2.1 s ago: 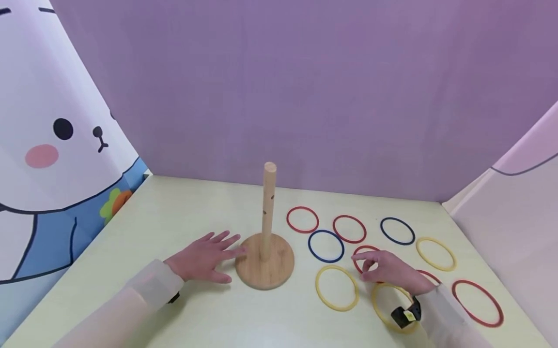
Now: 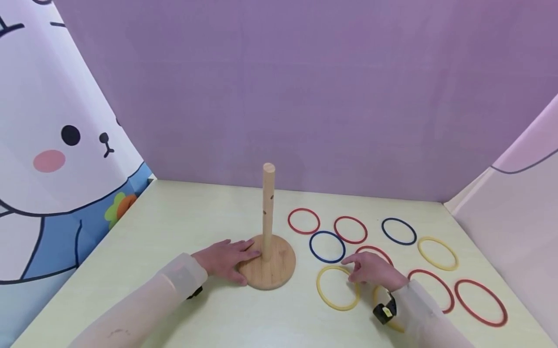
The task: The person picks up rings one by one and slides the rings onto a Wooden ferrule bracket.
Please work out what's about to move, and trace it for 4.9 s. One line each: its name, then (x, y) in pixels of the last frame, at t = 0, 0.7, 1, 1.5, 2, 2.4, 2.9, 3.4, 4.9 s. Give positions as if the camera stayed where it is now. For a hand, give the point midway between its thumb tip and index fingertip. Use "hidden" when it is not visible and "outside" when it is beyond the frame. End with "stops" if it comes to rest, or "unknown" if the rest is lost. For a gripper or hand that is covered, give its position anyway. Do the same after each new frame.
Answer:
yellow plastic ring: (338, 287) (338, 287) (338, 287) (336, 289) (339, 289) (335, 288) (330, 278) (323, 274) (333, 212)
right hand: (343, 275) (344, 276) (344, 277) (344, 278) (346, 278) (343, 278) (338, 268) (333, 264) (349, 206)

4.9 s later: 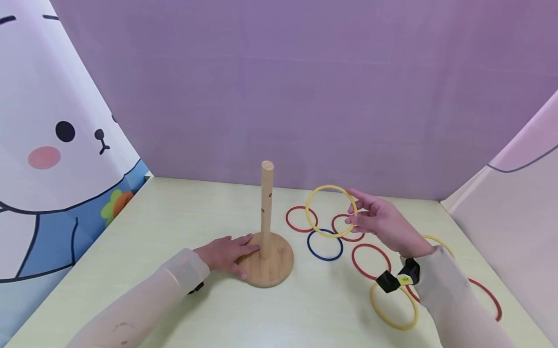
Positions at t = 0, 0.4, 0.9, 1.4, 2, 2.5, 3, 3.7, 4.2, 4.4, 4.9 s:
yellow plastic ring: (331, 211) (330, 192) (316, 175) (295, 166) (282, 166) (271, 171) (266, 181) (267, 198) (267, 212) (267, 216) (267, 224)
right hand: (347, 204) (347, 186) (335, 170) (316, 162) (302, 161) (288, 166) (282, 175) (284, 191) (283, 206) (282, 211) (282, 218)

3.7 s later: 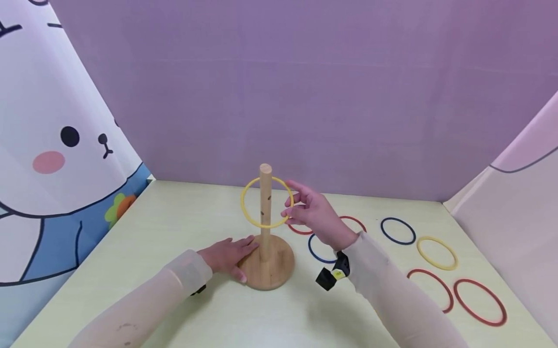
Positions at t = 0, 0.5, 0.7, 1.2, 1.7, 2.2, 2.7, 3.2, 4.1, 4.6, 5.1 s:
yellow plastic ring: (267, 202) (267, 217) (267, 220) (267, 229) (269, 240) (270, 246) (268, 252) (271, 255) (272, 260) stops
right hand: (284, 195) (283, 211) (283, 215) (282, 223) (283, 234) (284, 241) (282, 246) (284, 248) stops

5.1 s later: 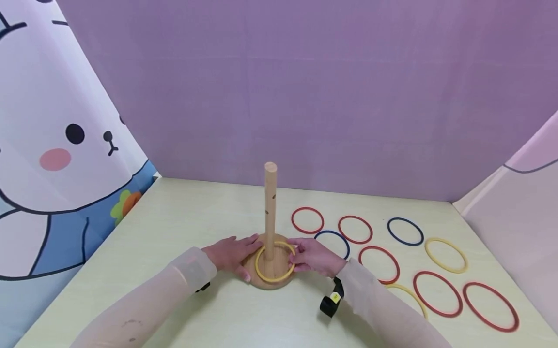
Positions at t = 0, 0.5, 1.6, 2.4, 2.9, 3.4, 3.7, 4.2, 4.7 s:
blue plastic ring: (331, 246) (331, 246) (331, 246) (331, 246) (328, 247) (326, 253) (320, 268) stops
right hand: (286, 251) (285, 250) (285, 252) (317, 247) (324, 261) (321, 272) (317, 289) (318, 261) (322, 258)

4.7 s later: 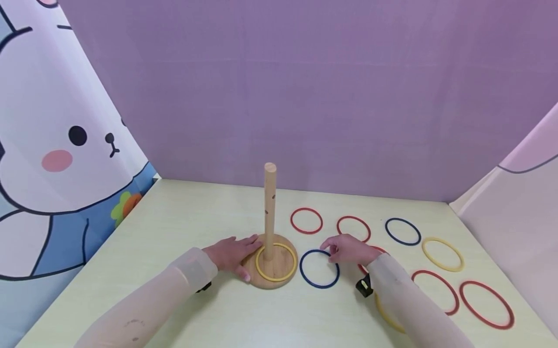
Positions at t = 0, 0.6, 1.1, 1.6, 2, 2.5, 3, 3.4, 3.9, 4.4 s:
blue plastic ring: (320, 269) (319, 269) (320, 268) (321, 269) (321, 271) (322, 272) (317, 264) (318, 252) (324, 232) (324, 209)
right hand: (322, 257) (322, 257) (322, 257) (322, 257) (322, 257) (327, 257) (325, 252) (327, 240) (338, 220) (342, 202)

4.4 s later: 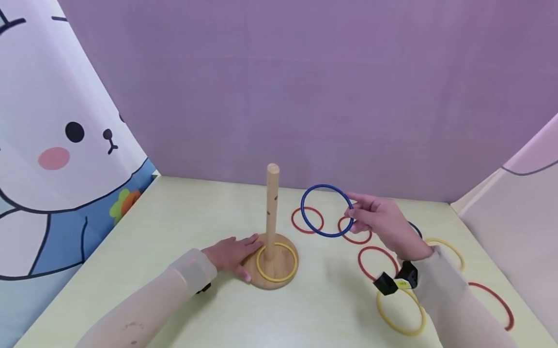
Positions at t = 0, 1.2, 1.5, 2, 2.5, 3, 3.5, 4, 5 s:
blue plastic ring: (327, 211) (313, 181) (303, 176) (288, 178) (280, 186) (279, 194) (277, 207) (280, 217) (282, 236)
right hand: (346, 204) (334, 174) (324, 171) (309, 173) (300, 179) (299, 188) (296, 201) (296, 211) (298, 232)

